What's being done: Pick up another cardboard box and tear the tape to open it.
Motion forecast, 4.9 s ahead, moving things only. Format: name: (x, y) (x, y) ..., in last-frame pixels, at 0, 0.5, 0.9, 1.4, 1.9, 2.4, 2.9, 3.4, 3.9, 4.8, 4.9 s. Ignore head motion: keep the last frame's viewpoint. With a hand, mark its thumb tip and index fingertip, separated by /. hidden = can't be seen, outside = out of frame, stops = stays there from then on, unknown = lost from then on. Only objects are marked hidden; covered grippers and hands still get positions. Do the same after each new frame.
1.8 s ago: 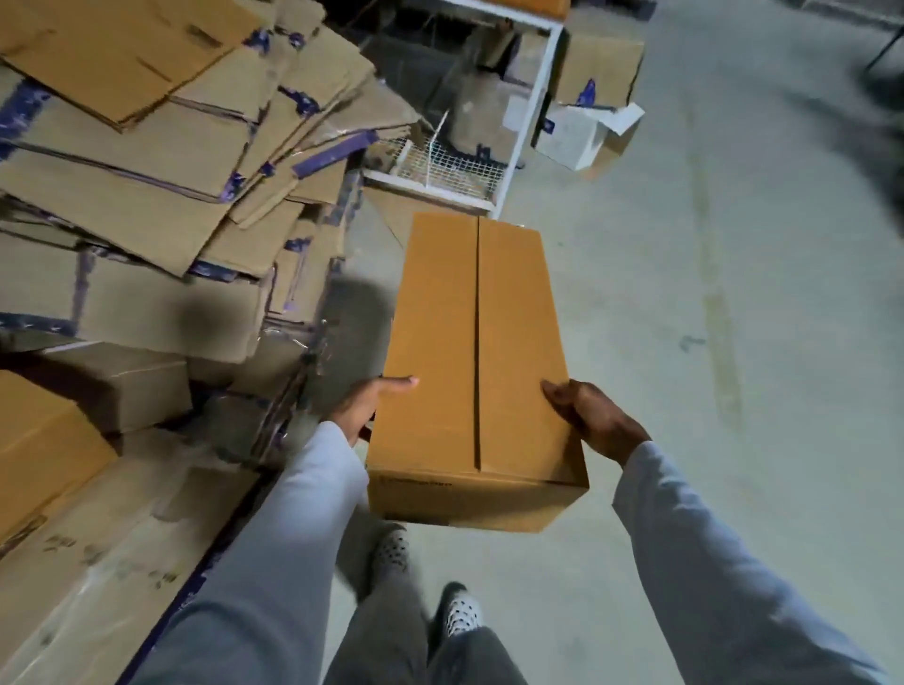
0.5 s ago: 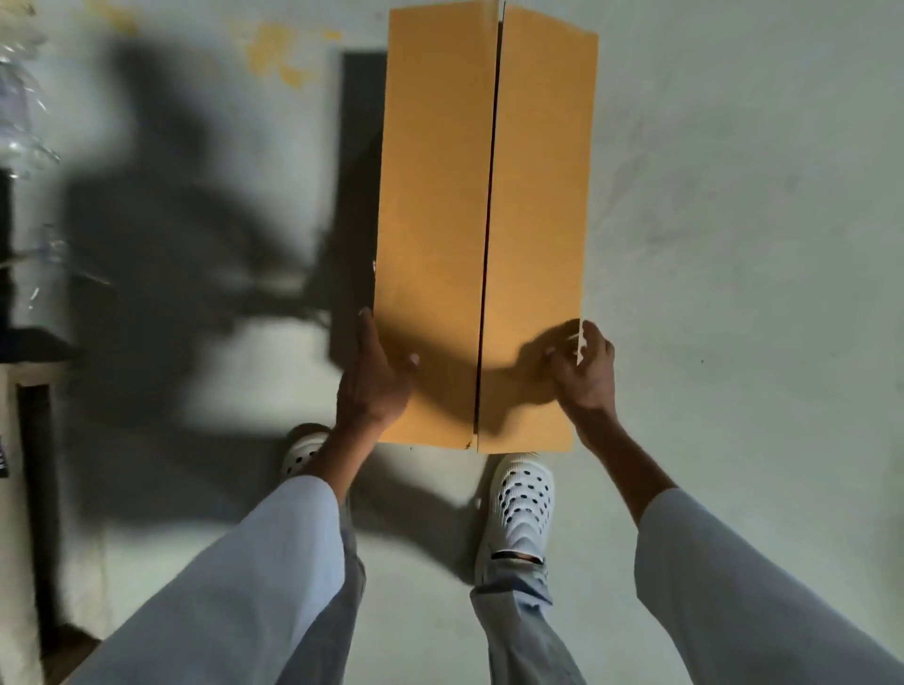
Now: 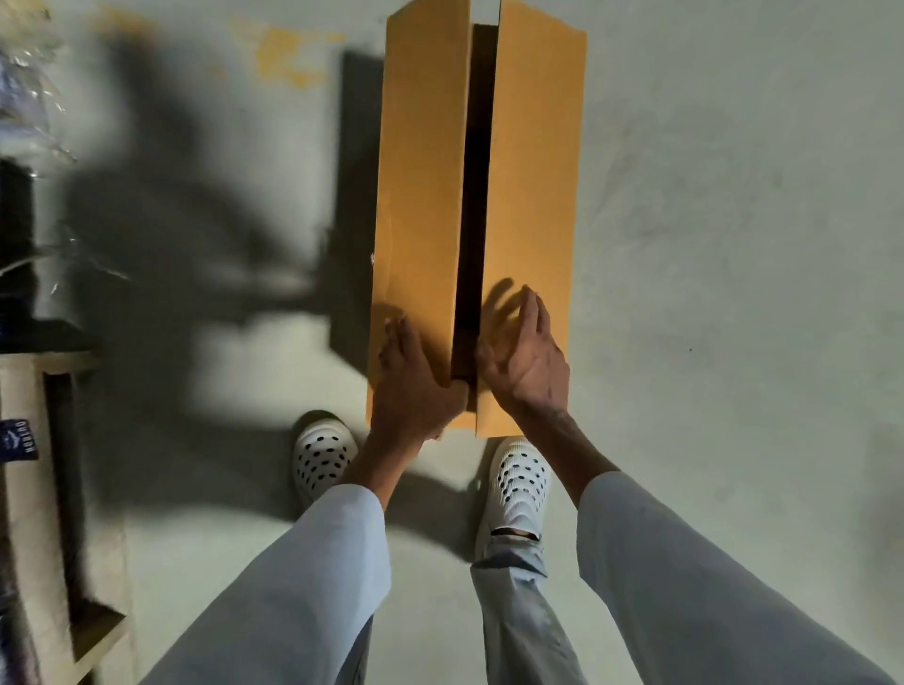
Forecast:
orange Crompton cardboard box: (476, 226) (470, 224) (474, 232) (478, 261) (482, 254) (481, 234) (469, 218) (480, 220) (506, 192) (513, 35) (502, 71)
left hand: (465, 377)/(403, 315) (317, 404)/(301, 302) (377, 408)/(383, 325) (409, 385)/(389, 369) (439, 233)/(446, 203) (421, 157)/(459, 67) (402, 100)/(404, 24) (372, 159)/(350, 63) (397, 168)/(376, 182) (277, 188)/(277, 212) (294, 214)/(284, 226)
right hand: (475, 339)/(528, 289) (595, 342)/(584, 288) (525, 392)/(526, 318) (515, 464)/(546, 419) (502, 511)/(542, 404) (496, 496)/(540, 408) (489, 488)/(532, 418) (366, 299)/(408, 280) (386, 186)/(389, 222) (581, 212)/(564, 176) (591, 232)/(581, 203)

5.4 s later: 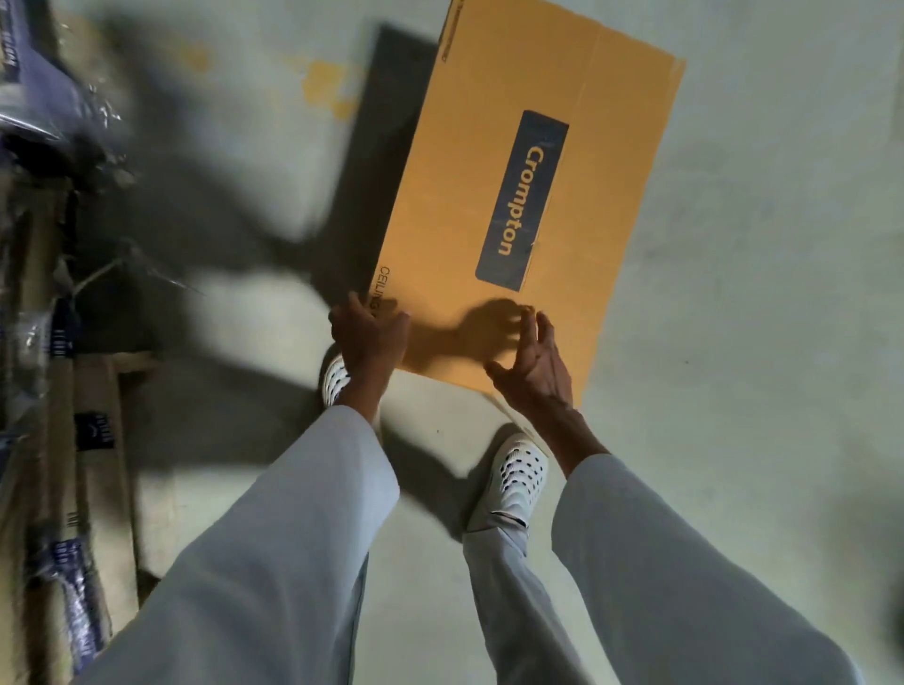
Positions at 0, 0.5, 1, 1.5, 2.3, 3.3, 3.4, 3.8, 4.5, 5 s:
orange Crompton cardboard box: (520, 205) (548, 216) (582, 254) (653, 237) (588, 285) (575, 271) (572, 275) (565, 278) (559, 280) (565, 274)
left hand: (407, 308)/(359, 298) (402, 327)/(417, 333) (480, 340)/(476, 335) (480, 278)/(476, 282) (417, 340)/(400, 333) (440, 352)/(403, 302) (441, 353)/(400, 304) stops
right hand: (486, 364)/(526, 308) (456, 309)/(542, 280) (532, 316)/(593, 270) (676, 324)/(671, 319) (522, 389)/(530, 350) (467, 376)/(504, 343) (458, 376)/(501, 349) (475, 369)/(496, 348) (475, 363)/(484, 332) (473, 372)/(477, 346)

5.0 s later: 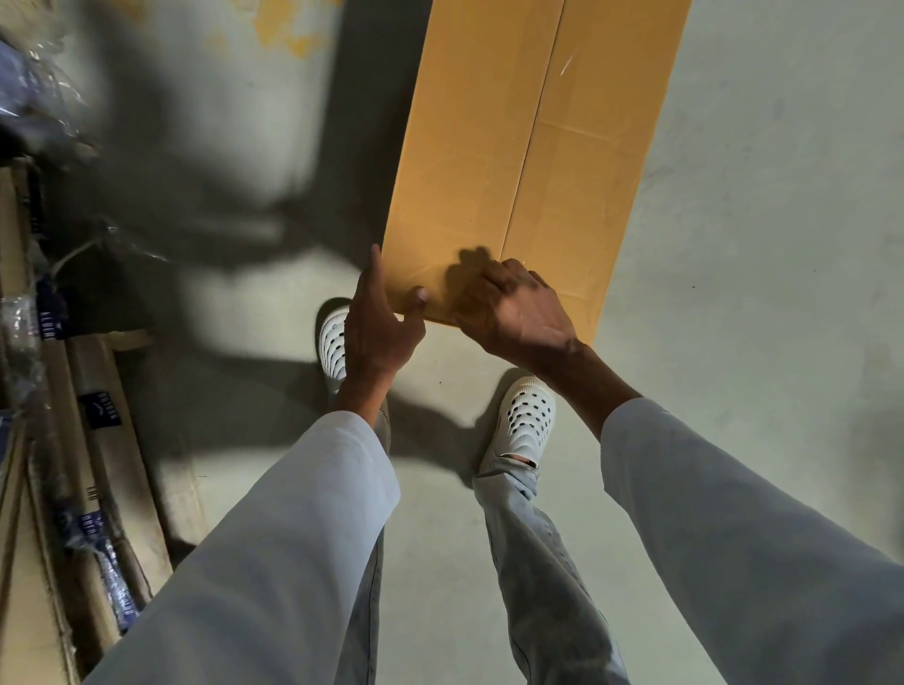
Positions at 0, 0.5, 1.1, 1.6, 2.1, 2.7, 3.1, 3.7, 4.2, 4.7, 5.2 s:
orange Crompton cardboard box: (527, 158) (527, 159) (541, 121) (581, 51) outside outside outside outside (581, 30) (561, 77) (558, 110)
strip of clear packing tape: (530, 144) (530, 144) (534, 123) (547, 114) (552, 61) outside (539, 90) (530, 125) (560, 113) outside (716, 77)
left hand: (421, 288)/(372, 247) (419, 290)/(371, 245) (439, 281)/(423, 242) (494, 290)/(431, 233) (503, 291)/(439, 213) outside/(546, 63) outside/(566, 7) outside/(552, 40) (536, 145)/(490, 89) (527, 200)/(494, 99) (510, 211)/(492, 109)
right hand: (457, 306)/(461, 279) (443, 301)/(456, 271) (470, 279)/(472, 255) (556, 174)/(541, 176) outside outside outside (579, 36)/(571, 35) outside outside outside

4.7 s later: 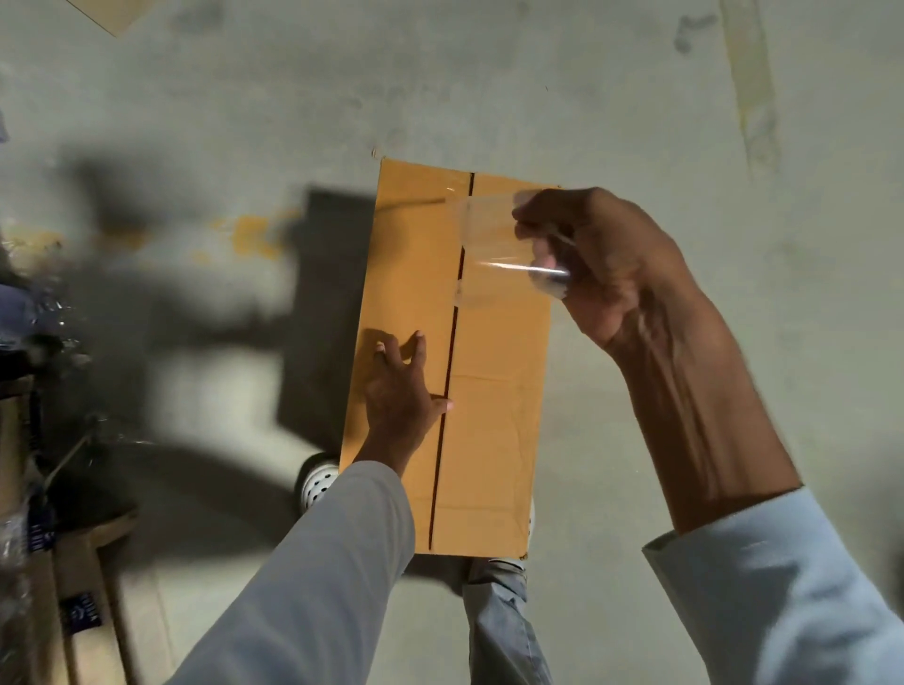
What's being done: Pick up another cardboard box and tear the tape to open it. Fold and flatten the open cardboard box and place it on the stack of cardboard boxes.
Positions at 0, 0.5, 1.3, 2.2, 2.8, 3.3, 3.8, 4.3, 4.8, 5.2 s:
orange Crompton cardboard box: (452, 356) (457, 365) (473, 362) (518, 360) (518, 354) (518, 354) (486, 363) (465, 368) (450, 368) (471, 451)
strip of clear packing tape: (506, 254) (584, 279) (718, 379) (657, 391) stops
left hand: (455, 400)/(418, 330) (442, 411)/(418, 336) (445, 415)/(448, 351) (495, 404)/(494, 363) (678, 439)/(730, 403) (698, 451)/(731, 408) (449, 403)/(438, 357) (414, 451)/(381, 386) (353, 427)/(338, 414) (351, 494)/(336, 453)
right hand: (520, 219)/(513, 209) (682, 324)/(650, 287) (806, 389)/(808, 372) (768, 419)/(769, 413) (795, 425)/(786, 433) (810, 456)/(800, 466) (522, 413)/(537, 386) (441, 411)/(489, 360) (405, 501)/(431, 439) (435, 569)/(443, 536)

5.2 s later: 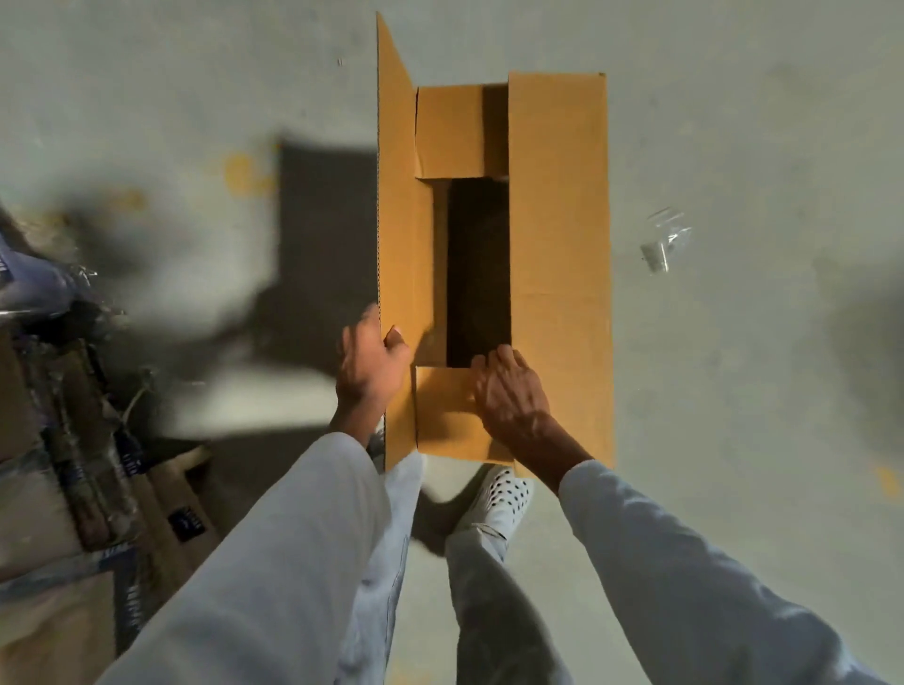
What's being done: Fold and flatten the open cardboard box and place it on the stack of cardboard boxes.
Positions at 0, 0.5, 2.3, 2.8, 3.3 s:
orange Crompton cardboard box: (494, 268) (466, 200) (358, 226) (348, 229) (343, 204)
left hand: (394, 327)/(372, 300) (369, 312)/(351, 291) (271, 125)/(219, 16) (216, 153)/(172, 80) (250, 240)/(233, 235)
right hand: (484, 390)/(485, 365) (510, 353)/(497, 344) unknown

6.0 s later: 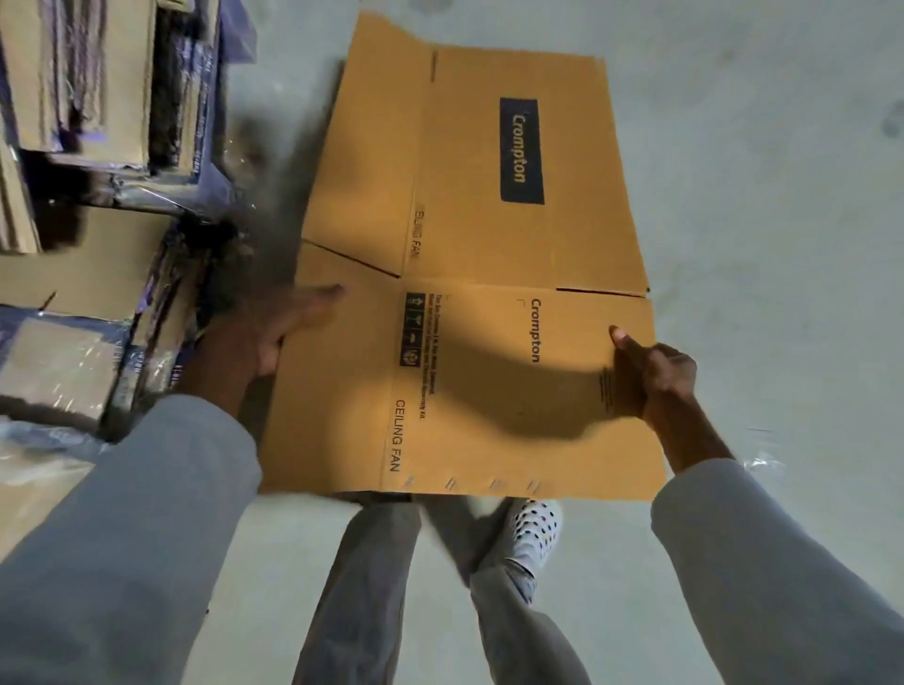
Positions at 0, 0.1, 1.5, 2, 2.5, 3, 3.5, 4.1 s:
orange Crompton cardboard box: (473, 282) (473, 287) outside hidden hidden hidden hidden hidden
left hand: (358, 287)/(353, 302) (359, 321)/(326, 320) unknown

